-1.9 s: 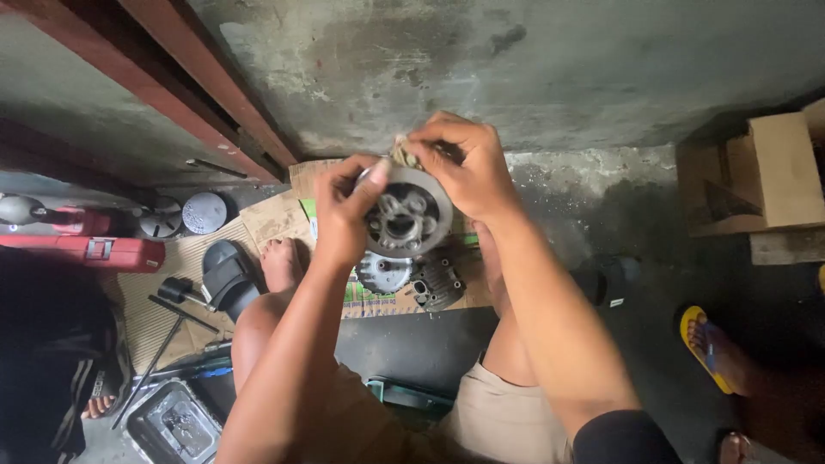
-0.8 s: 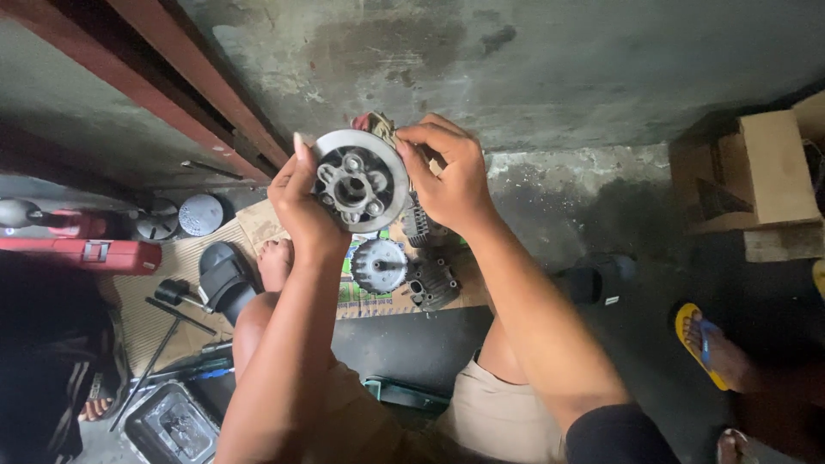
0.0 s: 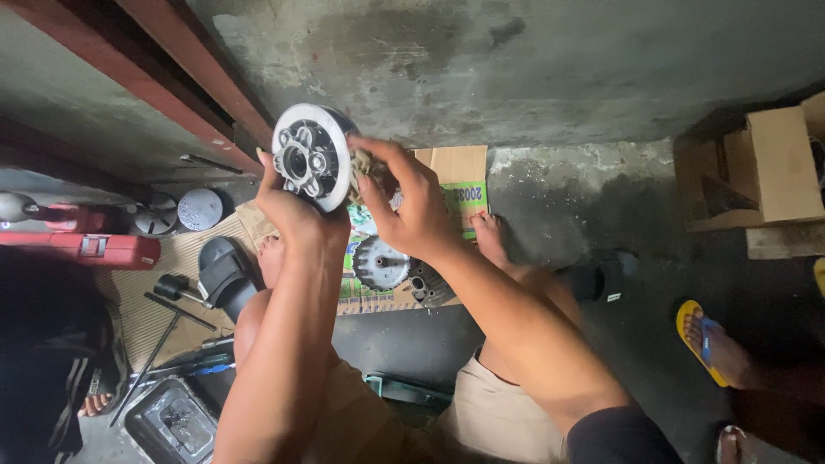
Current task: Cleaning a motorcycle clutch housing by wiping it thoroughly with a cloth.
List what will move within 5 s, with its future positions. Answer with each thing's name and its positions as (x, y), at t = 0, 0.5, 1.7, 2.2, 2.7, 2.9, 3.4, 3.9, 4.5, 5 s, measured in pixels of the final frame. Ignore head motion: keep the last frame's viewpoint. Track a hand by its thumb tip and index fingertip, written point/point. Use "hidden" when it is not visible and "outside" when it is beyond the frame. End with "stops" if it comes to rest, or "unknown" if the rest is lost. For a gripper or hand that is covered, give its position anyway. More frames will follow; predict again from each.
round silver clutch housing: (312, 159) (364, 181) (320, 163) (299, 152) (357, 174) (383, 198) (385, 203) (381, 153) (373, 170) (360, 175)
small dirty beige rag: (365, 170) (402, 131) (367, 155) (348, 197) (398, 132) (392, 145) (399, 148) (436, 119) (423, 117) (399, 138)
left hand: (263, 143)/(300, 133) (315, 143)/(338, 154) (272, 144)/(318, 132) (250, 138)/(291, 127) (312, 130)/(342, 139) (363, 146)/(370, 164) (360, 143)/(372, 170) (383, 141)/(364, 128) (386, 159)/(355, 128) (390, 176)/(345, 131)
right hand: (363, 168)/(349, 140) (398, 124)/(404, 147) (370, 159)/(375, 177) (359, 188)/(351, 187) (413, 127)/(400, 131) (406, 134)/(395, 142) (383, 153)/(381, 147) (425, 111)/(416, 116) (419, 119)/(411, 108) (409, 141)/(400, 152)

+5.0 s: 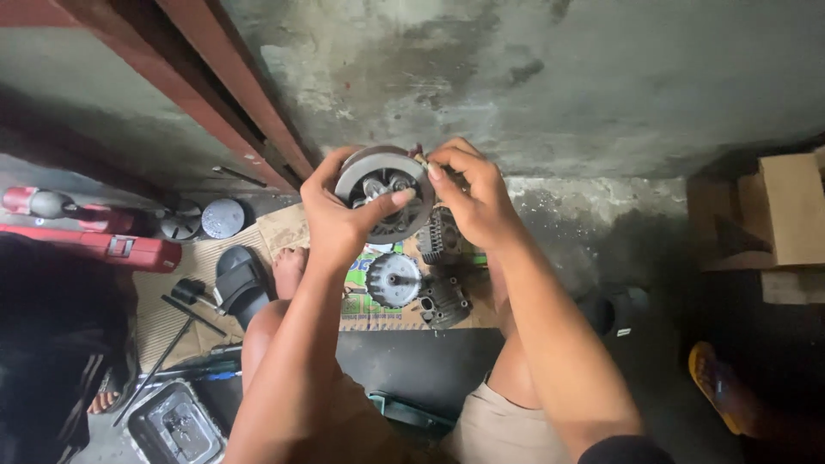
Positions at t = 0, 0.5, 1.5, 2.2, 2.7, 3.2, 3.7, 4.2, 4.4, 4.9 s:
round silver clutch housing: (384, 193) (265, 165) (341, 228) (348, 222) (368, 215) (372, 218) (379, 219) (382, 211) (381, 210) (384, 223)
small dirty beige rag: (423, 161) (397, 178) (363, 186) (330, 212) (373, 206) (361, 211) (361, 211) (392, 190) (389, 188) (380, 202)
left hand: (412, 196)/(373, 152) (265, 137)/(235, 141) (373, 240)/(331, 192) (371, 239)/(346, 209) (392, 232)/(364, 202) (382, 221)/(368, 198) (401, 237)/(372, 196) (405, 227)/(364, 183) (408, 225)/(372, 185) (407, 237)/(375, 196)
right hand: (432, 164)/(423, 174) (406, 176)/(401, 190) (352, 180)/(349, 181) (331, 215)/(329, 218) (358, 192)/(357, 205) (358, 209)/(357, 213) (373, 195)/(360, 210) (396, 186)/(390, 187) (393, 205)/(386, 192) (403, 211)/(382, 209)

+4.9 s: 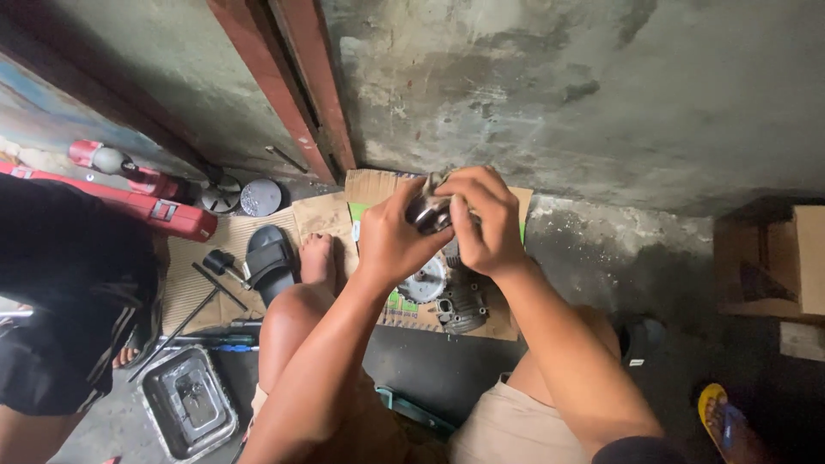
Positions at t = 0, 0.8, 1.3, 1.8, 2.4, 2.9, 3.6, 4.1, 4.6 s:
round silver clutch housing: (431, 211) (375, 176) (401, 184) (387, 185) (366, 172) (381, 182) (409, 196) (422, 208) (428, 215)
small dirty beige rag: (437, 187) (420, 204) (448, 171) (432, 175) (386, 243) (424, 191) (446, 164) (453, 178) (454, 183)
left hand: (450, 228)/(427, 185) (360, 154)/(360, 162) (385, 162)/(398, 161) (374, 165)/(372, 161) (333, 150)/(359, 150) (350, 157)/(381, 166) (420, 183)/(402, 163) (445, 204)/(419, 173) (400, 176)/(411, 179)
right hand: (459, 196)/(436, 194) (425, 216)/(423, 196) (465, 185)/(465, 174) (443, 206)/(434, 186) (396, 238)/(381, 231) (453, 204)/(440, 191) (465, 190)/(442, 156) (459, 188)/(440, 178) (441, 197)/(433, 186)

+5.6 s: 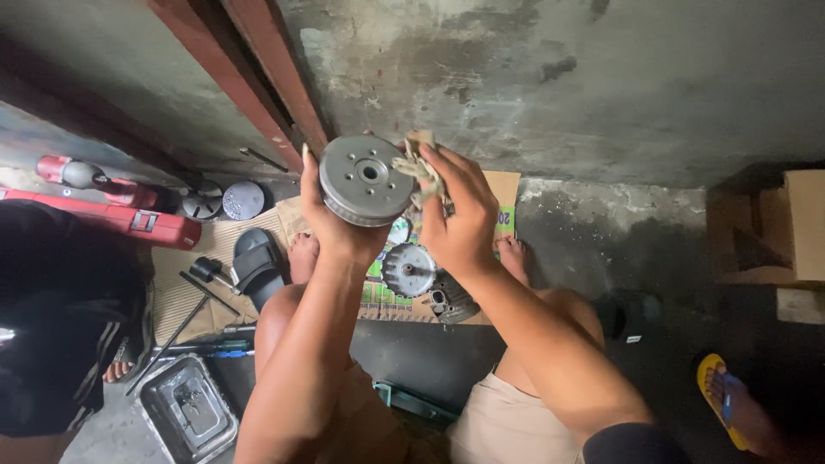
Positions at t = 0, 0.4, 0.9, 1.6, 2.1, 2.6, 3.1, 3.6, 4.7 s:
round silver clutch housing: (366, 179) (371, 183) (369, 184) (375, 191) (382, 196) (386, 195) (369, 183) (399, 205) (367, 185)
small dirty beige rag: (420, 169) (372, 194) (412, 182) (394, 193) (396, 178) (393, 180) (370, 230) (417, 152) (406, 160)
left hand: (307, 155)/(365, 138) (335, 158)/(377, 127) (323, 166)/(365, 120) (349, 182)/(376, 125) (354, 182)/(385, 130) (352, 181)/(389, 132) (324, 170)/(362, 130) (370, 181)/(403, 145) (322, 166)/(357, 129)
right hand: (436, 179)/(424, 148) (385, 233)/(376, 163) (420, 194)/(405, 174) (396, 200)/(393, 204) (404, 183)/(406, 173) (406, 184)/(400, 171) (377, 223)/(369, 217) (434, 154)/(427, 154) (418, 167)/(415, 177)

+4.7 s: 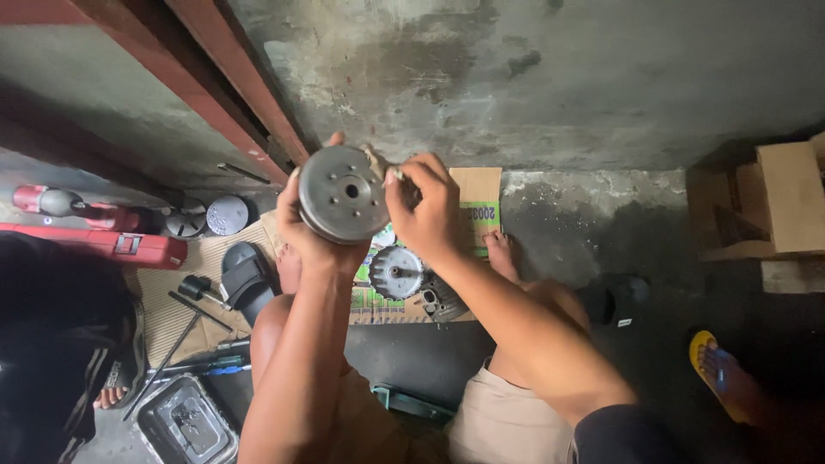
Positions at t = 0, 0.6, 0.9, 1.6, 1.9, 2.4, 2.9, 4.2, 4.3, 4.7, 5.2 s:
round silver clutch housing: (346, 193) (361, 194) (357, 196) (359, 193) (356, 192) (360, 190) (364, 192) (370, 192) (359, 189) stops
small dirty beige rag: (382, 166) (368, 178) (358, 191) (398, 161) (356, 193) (347, 204) (351, 199) (383, 143) (380, 149) (326, 207) (391, 152)
left hand: (298, 178)/(331, 138) (321, 182)/(349, 138) (320, 185)/(341, 137) (310, 178)/(350, 125) (321, 184)/(344, 130) (328, 182)/(351, 134) (333, 181)/(353, 135) (335, 170)/(353, 147) (316, 167)/(344, 134) (317, 173)/(330, 161) (313, 170)/(352, 120)
right hand: (393, 172)/(392, 182) (375, 178)/(374, 171) (375, 193)/(371, 192) (411, 163)/(406, 162) (378, 198)/(374, 194) (363, 217)/(361, 213) (370, 200)/(366, 207) (397, 157)/(392, 162) (391, 161)/(388, 171) (344, 224)/(333, 216) (408, 157)/(404, 160)

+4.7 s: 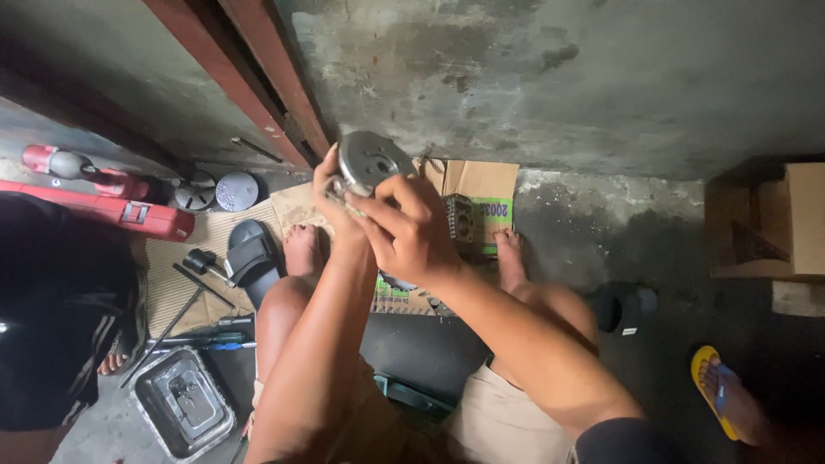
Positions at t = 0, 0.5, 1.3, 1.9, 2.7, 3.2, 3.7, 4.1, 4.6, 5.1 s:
round silver clutch housing: (375, 173) (379, 171) (376, 176) (363, 177) (408, 187) (389, 174) (393, 184) (396, 174) (376, 178) (390, 178)
small dirty beige rag: (343, 192) (414, 139) (411, 170) (382, 190) (385, 181) (354, 193) (422, 139) (364, 187) (423, 147) (430, 138)
left hand: (332, 156)/(346, 145) (331, 153)/(374, 104) (324, 156)/(372, 110) (308, 159)/(366, 101) (369, 181)/(422, 130) (344, 163)/(377, 118) (353, 166)/(388, 134) (356, 166)/(390, 127) (333, 159)/(370, 123) (338, 166)/(383, 114)
right hand: (359, 211)/(349, 201) (431, 146)/(425, 149) (412, 171)/(409, 166) (389, 202)/(395, 198) (387, 197)/(385, 189) (361, 213)/(359, 204) (433, 145)/(428, 158) (376, 196)/(380, 197) (425, 159)/(424, 175) (406, 166)/(409, 153)

